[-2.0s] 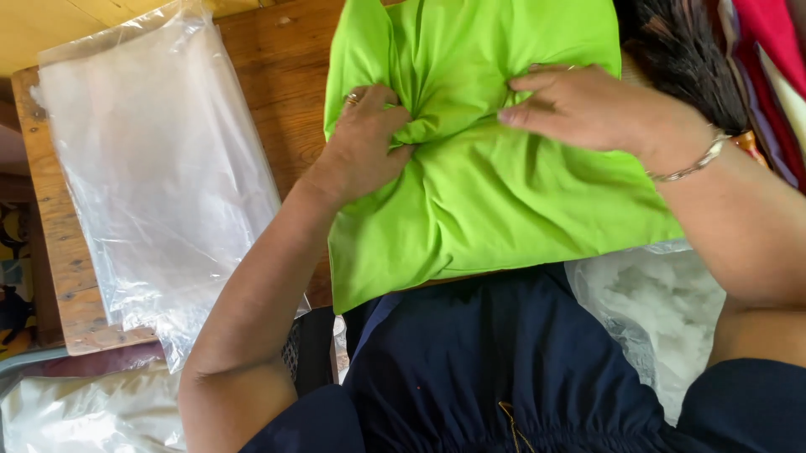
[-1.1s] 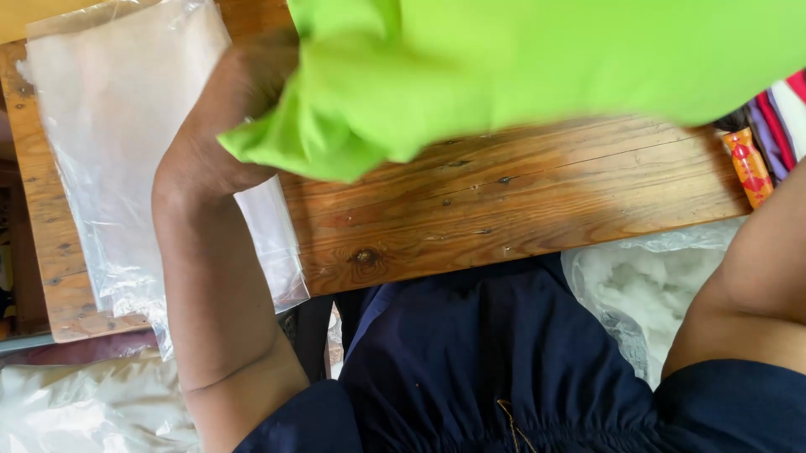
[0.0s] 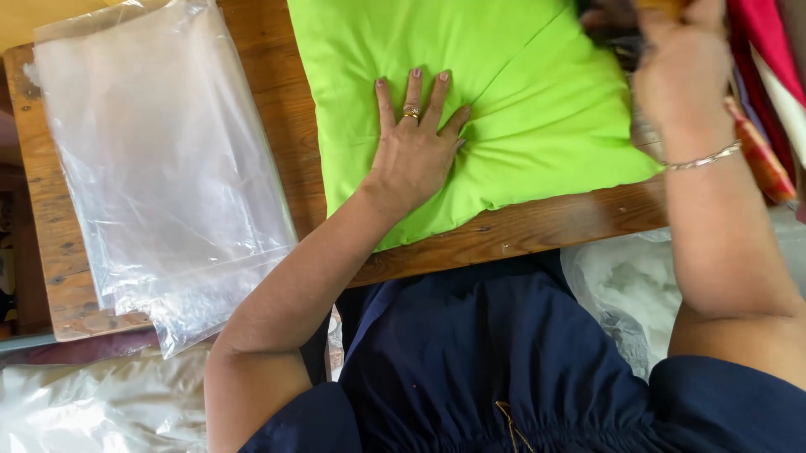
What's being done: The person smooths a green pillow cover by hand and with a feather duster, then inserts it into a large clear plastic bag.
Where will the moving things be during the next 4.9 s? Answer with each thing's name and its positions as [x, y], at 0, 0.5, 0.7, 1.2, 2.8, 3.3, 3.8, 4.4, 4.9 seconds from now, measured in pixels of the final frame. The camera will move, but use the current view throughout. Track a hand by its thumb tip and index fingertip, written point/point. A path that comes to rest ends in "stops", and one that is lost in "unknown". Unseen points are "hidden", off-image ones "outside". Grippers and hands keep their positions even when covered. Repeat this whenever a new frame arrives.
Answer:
lime green pillow: [466, 88] [477, 146] [470, 133] [475, 167] [471, 123] [478, 118] [484, 113] [488, 114] [472, 102]
feather duster with orange handle: [667, 44] [533, 70] [550, 77] [490, 115] [594, 104] [543, 119] [590, 219] [694, 65] [535, 49]
left hand: [464, 141]/[468, 106] [459, 105]/[434, 102] [442, 84]/[406, 60] [507, 140]/[495, 106] [450, 75]/[414, 20] unknown
right hand: [655, 53]/[638, 13] [562, 96]/[544, 62] [565, 98]/[552, 65] [531, 106]/[499, 95] [625, 128]/[613, 93] [597, 123]/[570, 107] [659, 204]/[617, 191] [701, 77]/[712, 28] [578, 55]/[546, 23]

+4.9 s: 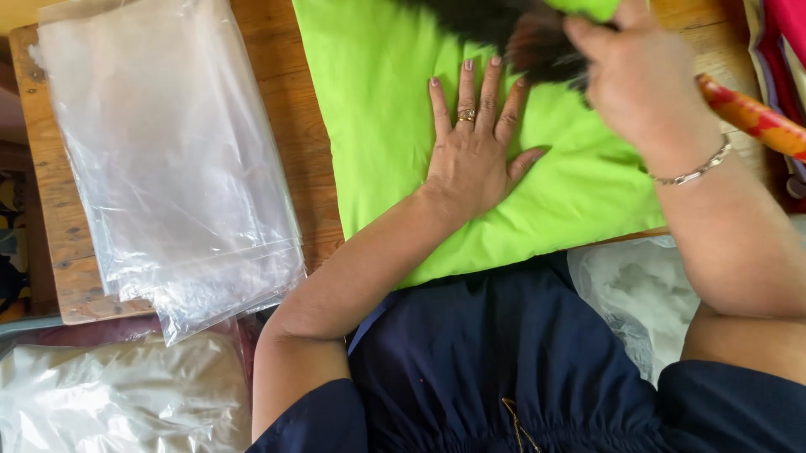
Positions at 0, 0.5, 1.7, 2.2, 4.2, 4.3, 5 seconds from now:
feather duster with orange handle: [554, 48] [559, 116] [704, 3] [738, 42] [662, 26] [503, 109] [527, 139]
left hand: [545, 151]/[522, 78] [546, 149]/[512, 115] [460, 98]/[417, 27] [513, 166]/[500, 95] [538, 173]/[522, 94] [535, 174]/[522, 100] [528, 175]/[507, 119]
right hand: [599, 54]/[567, 19] [611, 139]/[588, 106] [640, 67]/[669, 38] [580, 14]/outside [662, 78]/[642, 47] [583, 119]/[560, 101] [611, 147]/[582, 122]

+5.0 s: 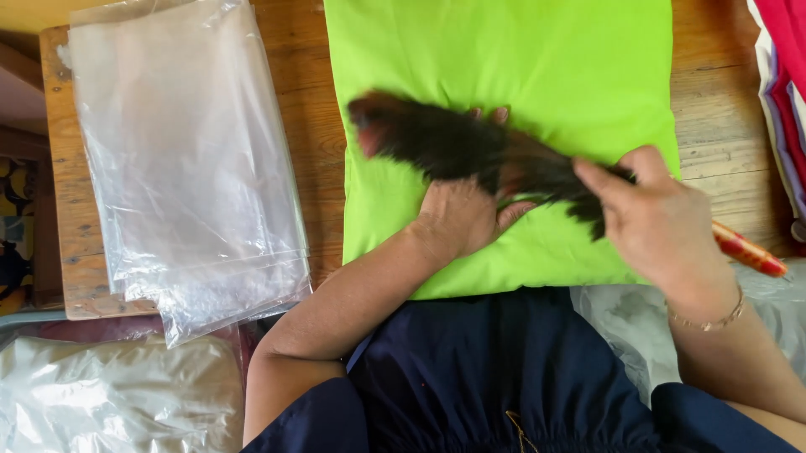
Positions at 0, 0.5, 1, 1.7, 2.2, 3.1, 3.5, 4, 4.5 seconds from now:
feather duster with orange handle: [535, 170] [577, 154] [565, 151] [776, 76] [727, 53] [536, 201] [637, 128] [739, 97] [745, 113]
left hand: [534, 205]/[516, 149] [534, 206]/[521, 139] [534, 200]/[526, 133] [534, 200]/[529, 130] [534, 203]/[527, 133] [529, 207]/[497, 114] [538, 198]/[495, 111] [537, 191]/[510, 110] [533, 188]/[507, 113]
right hand: [617, 183]/[589, 157] [657, 174]/[643, 149] [642, 175]/[619, 152] [766, 102]/[763, 75] [726, 93]/[727, 67] [604, 246]/[582, 200] [672, 212]/[659, 161] [746, 148]/[764, 95] [628, 135]/[654, 113]

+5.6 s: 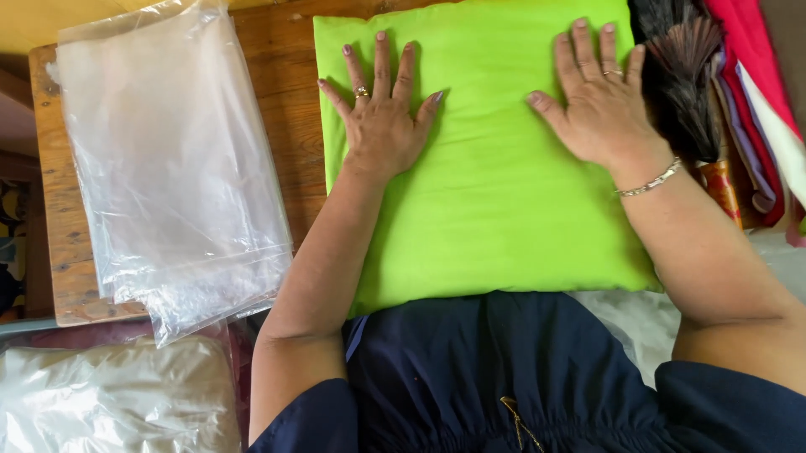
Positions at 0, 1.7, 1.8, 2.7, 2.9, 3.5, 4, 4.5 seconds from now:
lime green pillow: [489, 154] [503, 136] [514, 123] [469, 111] [443, 117] stops
large clear plastic bag: [174, 161] [174, 161] [174, 161] [174, 161] [174, 161] [175, 178] [229, 145] [254, 141]
left hand: [441, 91]/[410, 40] [390, 102]/[405, 87] [422, 76]/[399, 57] [258, 156]/[210, 133] [260, 163]/[223, 144] [245, 148]/[234, 146] [303, 128]/[300, 128] [257, 148]/[197, 154]
right hand: [526, 94]/[557, 35] [626, 53]/[628, 32] unknown

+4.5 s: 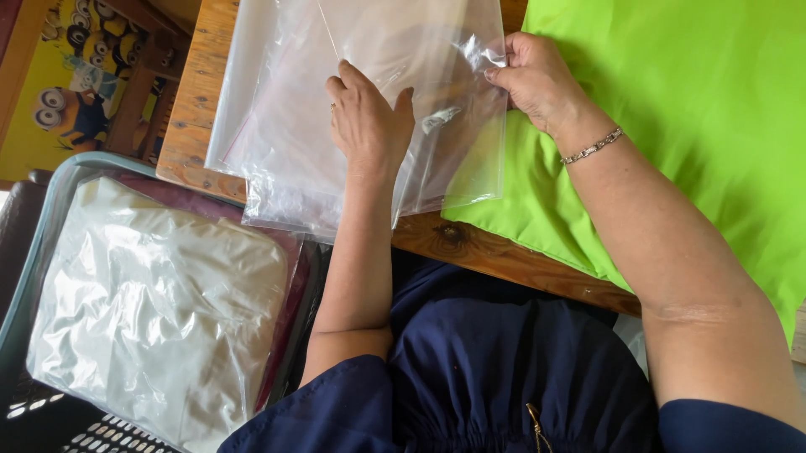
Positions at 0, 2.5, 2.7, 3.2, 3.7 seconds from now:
large clear plastic bag: [403, 82] [514, 87] [517, 86] [499, 91] [473, 87]
left hand: [409, 90]/[353, 72] [565, 157]/[583, 171] [591, 146]/[602, 147] [620, 213]/[620, 161] [612, 178]/[615, 134]
right hand: [486, 75]/[481, 56] [647, 67]/[728, 44] [647, 99]/[721, 42] [671, 88]/[657, 77] [640, 106]/[635, 98]

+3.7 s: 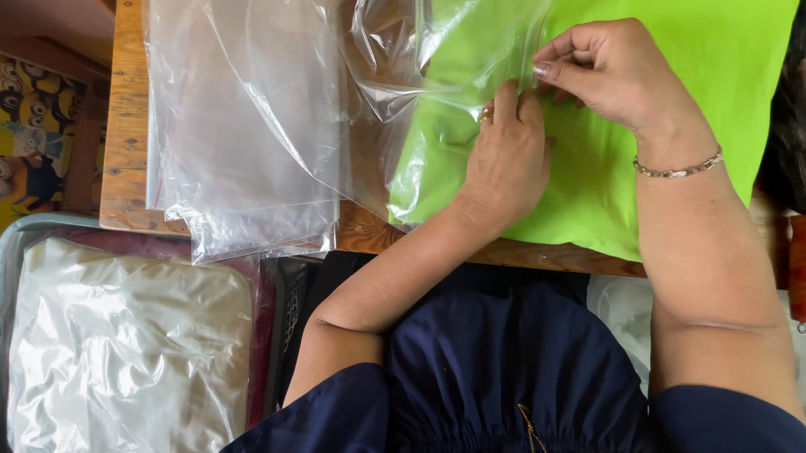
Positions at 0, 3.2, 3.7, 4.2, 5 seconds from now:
lime green pillow: [594, 113] [621, 164] [646, 182] [674, 201] [657, 153]
large clear plastic bag: [378, 82] [384, 82] [384, 75] [381, 79] [444, 76]
left hand: [540, 144]/[531, 102] [543, 147]/[507, 113] [460, 82]/[507, 39] [514, 78]/[527, 6] [549, 137]/[605, 70]
right hand: [543, 70]/[537, 63] [548, 246]/[597, 165] unknown

